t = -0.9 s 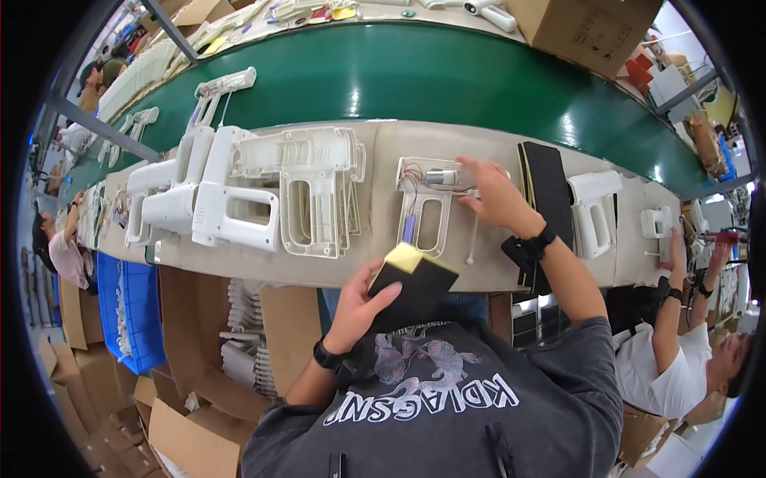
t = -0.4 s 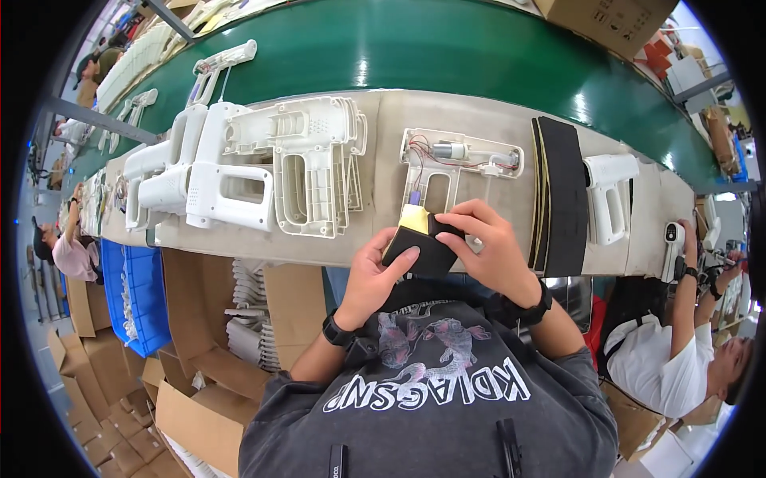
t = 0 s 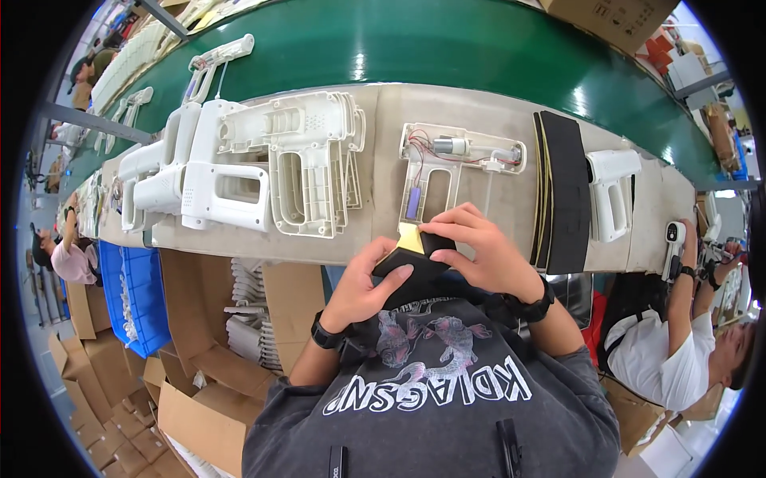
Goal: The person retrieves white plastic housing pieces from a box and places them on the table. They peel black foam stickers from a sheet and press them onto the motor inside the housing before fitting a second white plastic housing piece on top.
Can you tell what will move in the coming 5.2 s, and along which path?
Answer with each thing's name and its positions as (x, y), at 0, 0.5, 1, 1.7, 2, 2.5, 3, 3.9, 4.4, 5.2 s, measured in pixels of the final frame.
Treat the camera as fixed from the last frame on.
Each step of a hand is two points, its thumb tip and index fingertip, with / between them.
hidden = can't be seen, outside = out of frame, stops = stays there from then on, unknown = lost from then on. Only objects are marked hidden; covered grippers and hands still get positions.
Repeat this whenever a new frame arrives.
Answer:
black foam sticker sheet with yellow backing: (413, 261) (398, 265) (408, 275) (407, 270) (413, 263) (416, 251) (414, 255) (483, 255) (567, 214) (562, 215)
small black foam sticker: (437, 244) (414, 234) (420, 198) (414, 201) stops
small black foam sticker: hidden hidden hidden (428, 246) (444, 237) (465, 138) (452, 141) (459, 141) stops
white plastic housing cover: (299, 137) (299, 137) (299, 137) (299, 137) (299, 137) (299, 137) (299, 137) (299, 137) (299, 137) (314, 125)
left hand: (407, 270)/(404, 254) (384, 274)/(384, 250) (390, 284)/(393, 261) (392, 278)/(395, 251) (396, 272)/(398, 242) (397, 260)/(394, 227) (396, 262)/(393, 230) (468, 262)/(470, 211) (342, 207)/(332, 173) (340, 174)/(277, 121)
right hand: (439, 256)/(426, 227) (425, 243)/(409, 225) (426, 210)/(420, 186) (437, 269)/(434, 244) (447, 256)/(444, 233) (471, 150)/(470, 126) (467, 150)/(451, 127) (512, 253)/(509, 219) (591, 206)/(592, 190) (585, 215)/(589, 193)

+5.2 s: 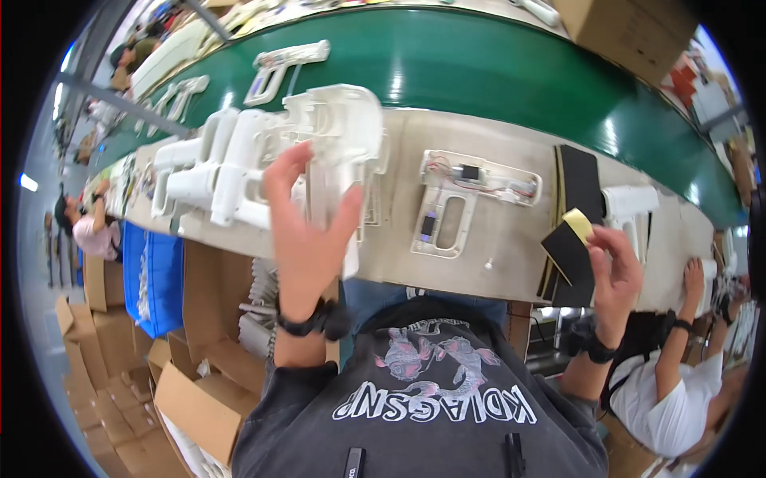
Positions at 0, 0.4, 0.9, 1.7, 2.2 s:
white plastic housing cover: (335, 149) (463, 189) (463, 175) stops
left hand: (355, 195)/(303, 143) (424, 235)/(443, 183) (465, 185)/(459, 139) (461, 188)/(459, 149) (459, 188)/(456, 150)
right hand: (590, 248)/(595, 226) (533, 215)/(541, 155) (517, 200)/(513, 159) (517, 198)/(513, 157) (511, 195)/(506, 156)

